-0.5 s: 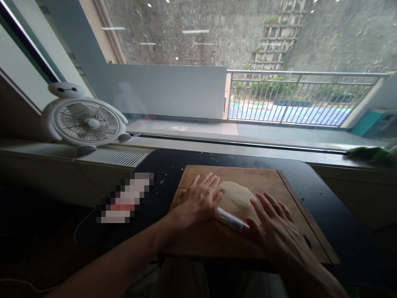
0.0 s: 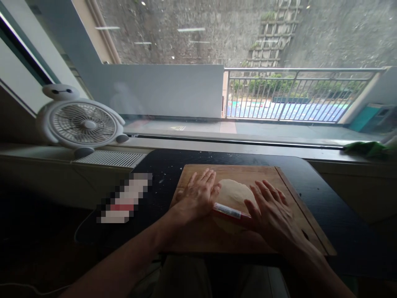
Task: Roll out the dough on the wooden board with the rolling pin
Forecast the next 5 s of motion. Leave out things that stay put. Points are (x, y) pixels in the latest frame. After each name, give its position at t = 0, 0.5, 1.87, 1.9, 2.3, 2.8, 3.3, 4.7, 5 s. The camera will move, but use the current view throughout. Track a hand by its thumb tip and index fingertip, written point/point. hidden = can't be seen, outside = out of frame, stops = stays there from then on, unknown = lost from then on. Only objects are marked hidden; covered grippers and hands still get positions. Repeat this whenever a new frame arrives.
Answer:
wooden rolling pin with red and white label: (226, 211) (227, 208) (219, 227) (219, 231) (223, 207) (223, 223) (227, 233) (237, 206) (243, 232)
left hand: (219, 189)/(217, 176) (221, 184)/(218, 172) (218, 218)/(215, 205) (217, 224)/(216, 208) (219, 193)/(215, 189) (219, 216)/(218, 202) (227, 242)/(225, 217) (231, 197)/(225, 189) (236, 237)/(232, 212)
right hand: (249, 204)/(251, 190) (245, 199)/(249, 186) (249, 223)/(247, 208) (250, 227)/(248, 211) (245, 197)/(246, 198) (250, 214)/(249, 202) (256, 223)/(251, 211) (259, 197)/(257, 196) (271, 225)/(266, 208)

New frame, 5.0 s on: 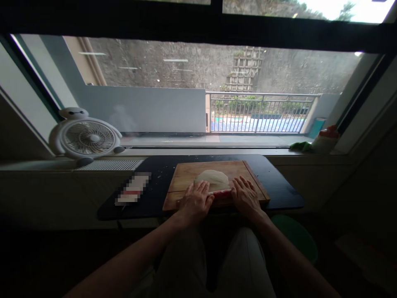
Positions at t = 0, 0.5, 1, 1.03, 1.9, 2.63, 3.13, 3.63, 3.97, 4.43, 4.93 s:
wooden rolling pin with red and white label: (218, 194) (216, 188) (212, 182) (212, 182) (213, 188) (210, 191) (211, 183) (205, 194) (208, 180) (205, 187) (200, 177)
left hand: (212, 194)/(211, 184) (208, 181)/(208, 176) (205, 171)/(204, 171) (205, 171)/(204, 170) (200, 181)/(201, 177) (197, 181)/(200, 177) (199, 167)/(198, 165) (188, 186)/(191, 181) (193, 166)/(194, 171) (196, 188)/(193, 176) (192, 177)/(192, 174)
right hand: (233, 186)/(232, 181) (228, 182)/(228, 184) (222, 175)/(224, 180) (222, 175)/(224, 180) (218, 183)/(221, 182) (214, 194)/(216, 182) (224, 181)/(225, 179) (217, 196)/(219, 186) (219, 166)/(220, 169) (215, 175)/(215, 174) (202, 164)/(204, 166)

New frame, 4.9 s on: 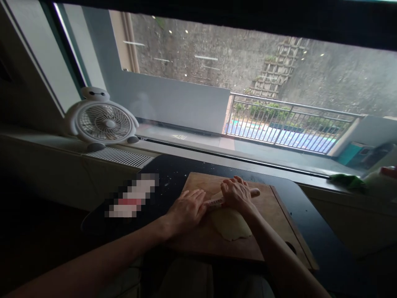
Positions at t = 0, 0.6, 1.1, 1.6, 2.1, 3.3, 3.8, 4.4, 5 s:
wooden rolling pin with red and white label: (218, 201) (216, 198) (216, 200) (218, 192) (223, 184) (226, 186) (230, 187) (230, 191) (235, 192)
left hand: (208, 202)/(208, 194) (207, 202)/(207, 192) (209, 203)/(210, 190) (211, 186)/(209, 181) (216, 174)/(213, 176) (226, 177)/(223, 178) (233, 181)/(232, 182) (233, 186)/(233, 184) (238, 187)/(237, 184)
right hand: (223, 183)/(223, 185) (217, 179)/(220, 176) (216, 180)/(219, 176) (216, 171)/(219, 169) (231, 171)/(232, 170) (236, 186)/(235, 188) (243, 189)/(240, 191) (249, 201)/(246, 192) (262, 197)/(257, 202)

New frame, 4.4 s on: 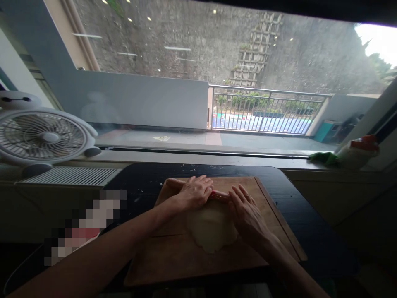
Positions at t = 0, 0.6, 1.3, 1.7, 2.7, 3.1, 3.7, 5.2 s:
wooden rolling pin with red and white label: (211, 194) (216, 194) (222, 190) (222, 195) (225, 194) (229, 190) (231, 192) (219, 206)
left hand: (213, 188)/(215, 184) (220, 188)/(219, 183) (230, 175)/(224, 168) (224, 185)/(224, 177) (232, 185)/(231, 180) (239, 180)/(237, 173) (241, 183)/(238, 174) (204, 191)/(206, 181)
right hand: (232, 202)/(228, 192) (244, 195)/(240, 201) (246, 195)/(243, 199) (248, 195)/(244, 203) (249, 196)/(248, 204) (250, 201)/(247, 205) (248, 201)/(246, 205) (249, 223)/(248, 222)

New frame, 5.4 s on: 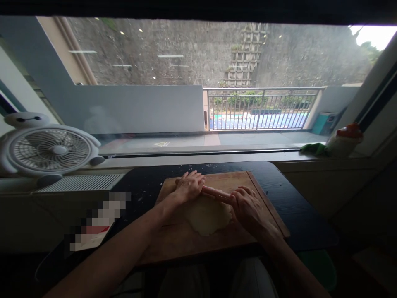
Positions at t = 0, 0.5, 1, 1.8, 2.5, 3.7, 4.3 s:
wooden rolling pin with red and white label: (213, 193) (206, 196) (199, 197) (196, 208) (193, 207) (189, 188) (198, 180)
left hand: (204, 181)/(205, 180) (204, 191)/(206, 183) (197, 201)/(193, 197) (193, 213)/(193, 199) (160, 200)/(161, 192) (162, 196)/(163, 186) (188, 221)/(197, 205)
right hand: (235, 198)/(233, 203) (222, 187)/(223, 184) (217, 179)/(218, 183) (224, 197)/(222, 192) (216, 195)/(214, 189) (212, 180)/(210, 181) (210, 180)/(209, 184)

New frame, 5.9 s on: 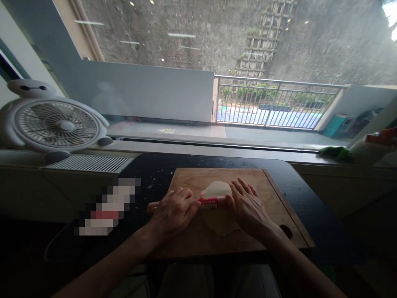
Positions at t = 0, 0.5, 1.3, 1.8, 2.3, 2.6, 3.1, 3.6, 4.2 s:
wooden rolling pin with red and white label: (200, 203) (201, 201) (229, 193) (227, 194) (229, 192) (229, 199) (229, 197) (230, 199) (230, 193)
left hand: (199, 204)/(205, 193) (200, 204)/(205, 190) (222, 180)/(221, 179) (221, 180)/(220, 174) (210, 179)/(209, 178) (211, 188)/(212, 186) (212, 186)/(212, 187) (213, 191)/(210, 194) (212, 180)/(211, 184)
right hand: (228, 195)/(228, 185) (229, 200)/(229, 187) (255, 185)/(253, 190) (254, 183)/(253, 189) (255, 181)/(256, 192) (259, 194)/(259, 203) (257, 193)/(257, 202) (257, 200)/(258, 207) (253, 188)/(254, 197)

